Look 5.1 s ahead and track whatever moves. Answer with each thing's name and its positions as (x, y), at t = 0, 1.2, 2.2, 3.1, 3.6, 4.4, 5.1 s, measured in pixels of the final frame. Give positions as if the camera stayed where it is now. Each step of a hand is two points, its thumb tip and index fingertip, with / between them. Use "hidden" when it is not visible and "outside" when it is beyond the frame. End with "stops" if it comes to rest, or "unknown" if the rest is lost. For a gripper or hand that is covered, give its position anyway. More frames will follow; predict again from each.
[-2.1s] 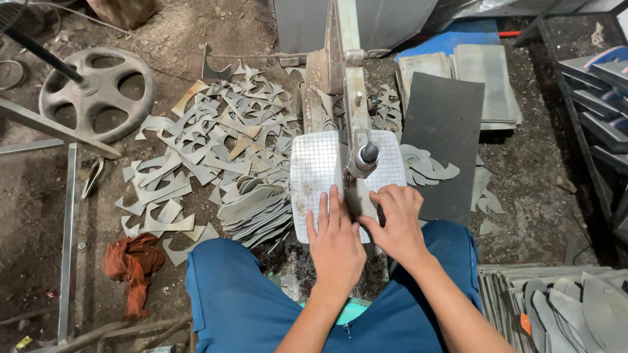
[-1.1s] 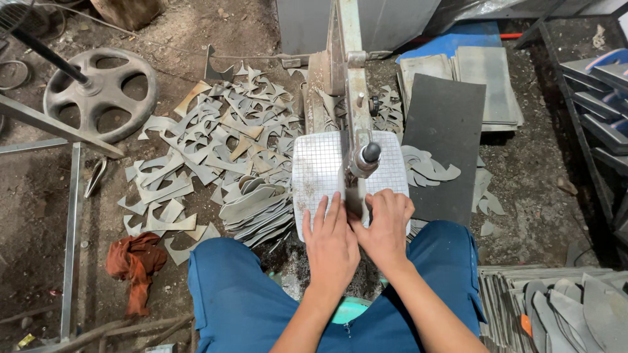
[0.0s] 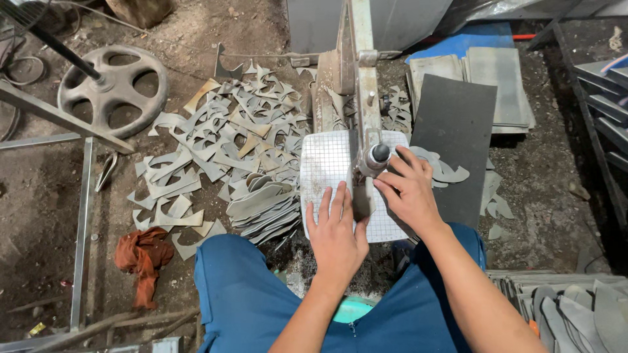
curved gray sheet piece: (362, 192) (361, 185) (364, 179) (367, 175) (369, 172) (371, 167) (373, 164)
left hand: (362, 223)/(346, 193) (354, 217)/(343, 184) (350, 212)/(344, 177) (348, 206)/(345, 173) (345, 202)/(345, 172) (345, 196)/(344, 170) (345, 190)/(343, 168)

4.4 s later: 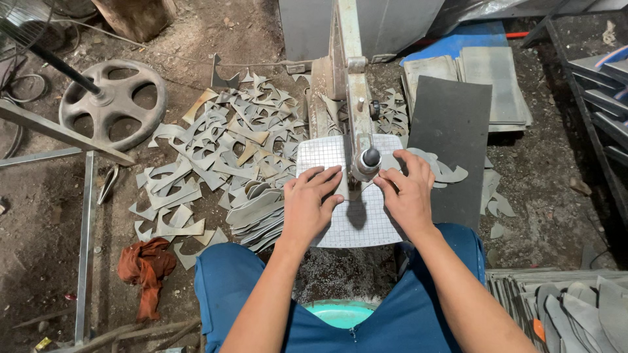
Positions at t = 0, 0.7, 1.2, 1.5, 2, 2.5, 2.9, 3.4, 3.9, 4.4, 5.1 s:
curved gray sheet piece: (368, 171) (370, 167) (372, 166) (373, 164) (374, 161) (377, 156) (408, 144) (441, 161) stops
curved gray sheet piece: hidden hidden hidden hidden hidden hidden hidden hidden hidden (258, 190) (363, 211)
left hand: (343, 200)/(340, 175) (342, 195)/(340, 173) (342, 191)/(339, 172) (342, 188)/(340, 170) (342, 186)/(340, 168) (340, 172)/(338, 157) (283, 180)/(283, 166) (256, 196)/(256, 186) (262, 181)/(263, 178) (252, 191)/(246, 188) (345, 225)/(332, 209)
right hand: (376, 181)/(382, 176) (377, 181)/(384, 177) (378, 181)/(385, 177) (377, 179)/(385, 177) (378, 177)/(386, 177) (380, 168)/(386, 166) (418, 154)/(437, 147) (446, 226)/(462, 218) (441, 218)/(450, 214) (358, 235)/(358, 221) (397, 226)/(383, 199)

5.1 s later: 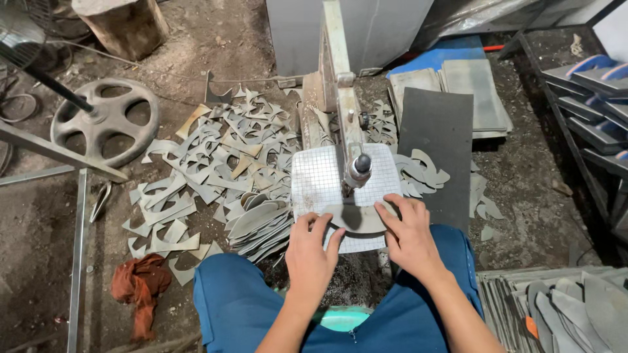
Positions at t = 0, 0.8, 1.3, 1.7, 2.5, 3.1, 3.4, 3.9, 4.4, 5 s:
curved gray sheet piece: (357, 218) (354, 217) (389, 247) (358, 234) (358, 223) (359, 223) (359, 220) stops
left hand: (340, 231)/(327, 216) (344, 234)/(329, 226) (390, 294)/(373, 243) (350, 247)/(350, 243) (353, 237)/(334, 215) (355, 234)/(334, 203) (356, 233)/(331, 201) stops
right hand: (390, 231)/(376, 205) (372, 232)/(377, 204) (390, 249)/(395, 231) (349, 252)/(358, 221) (373, 242)/(370, 221) (373, 243)/(369, 223) (372, 241)/(368, 221) stops

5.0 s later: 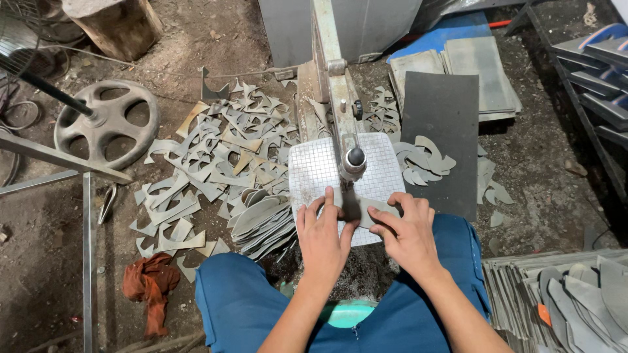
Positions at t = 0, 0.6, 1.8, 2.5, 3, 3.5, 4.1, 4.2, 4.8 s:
left hand: (354, 221)/(332, 193) (354, 220)/(333, 192) (348, 216)/(334, 188) (345, 213)/(338, 196) (342, 209)/(336, 201) (341, 204)/(334, 192) (338, 209)/(336, 203) (340, 207)/(337, 206) (339, 211)/(331, 185)
right hand: (373, 229)/(371, 212) (372, 227)/(370, 210) (368, 224)/(368, 207) (364, 223)/(366, 205) (360, 222)/(365, 204) (357, 221)/(361, 202) (360, 219)/(361, 202) stops

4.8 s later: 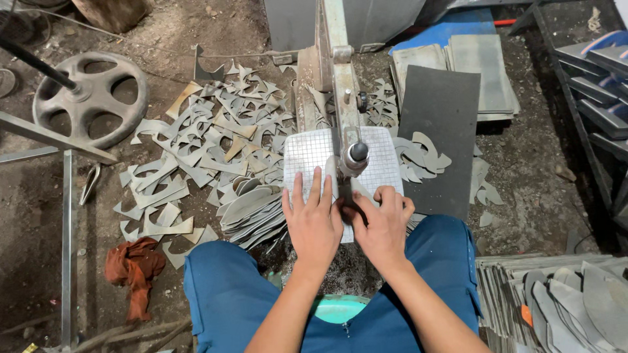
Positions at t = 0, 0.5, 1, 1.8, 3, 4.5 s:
left hand: (333, 205)/(327, 178) (334, 197)/(327, 169) (333, 191)/(332, 162) (331, 186)/(333, 158) (360, 227)/(347, 208) (334, 222)/(333, 199)
right hand: (352, 211)/(355, 194) (349, 215)/(361, 188) (339, 210)/(357, 190) (335, 203)/(355, 188) (368, 195)/(364, 173) (359, 182)/(365, 176)

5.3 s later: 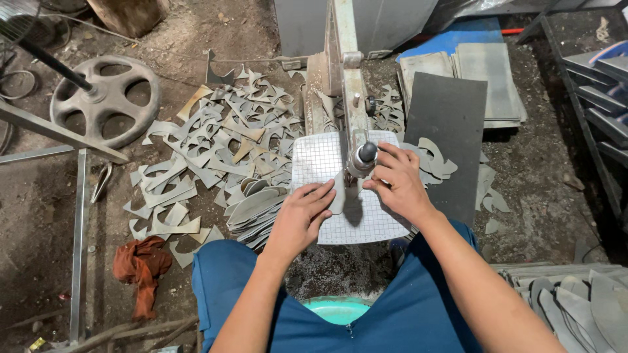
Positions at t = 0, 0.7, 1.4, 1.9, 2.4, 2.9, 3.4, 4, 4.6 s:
curved gray sheet piece: (356, 182) (356, 180) (357, 178) (358, 176) (359, 174) (361, 173) (365, 171) (407, 144) (426, 158)
left hand: (331, 215)/(335, 191) (324, 204)/(328, 185) (337, 199)/(327, 187) (335, 193)/(328, 186) (335, 189)/(327, 183) (334, 184)/(327, 179) (334, 175)/(326, 167) (247, 189)/(246, 183) (265, 207)/(267, 193)
right hand: (364, 187)/(377, 184) (363, 189)/(375, 184) (363, 188)/(376, 185) (362, 189)/(377, 186) (362, 190)/(376, 163) (361, 190)/(376, 165) (360, 187)/(377, 165) (403, 158)/(433, 145) (432, 203)/(442, 197)

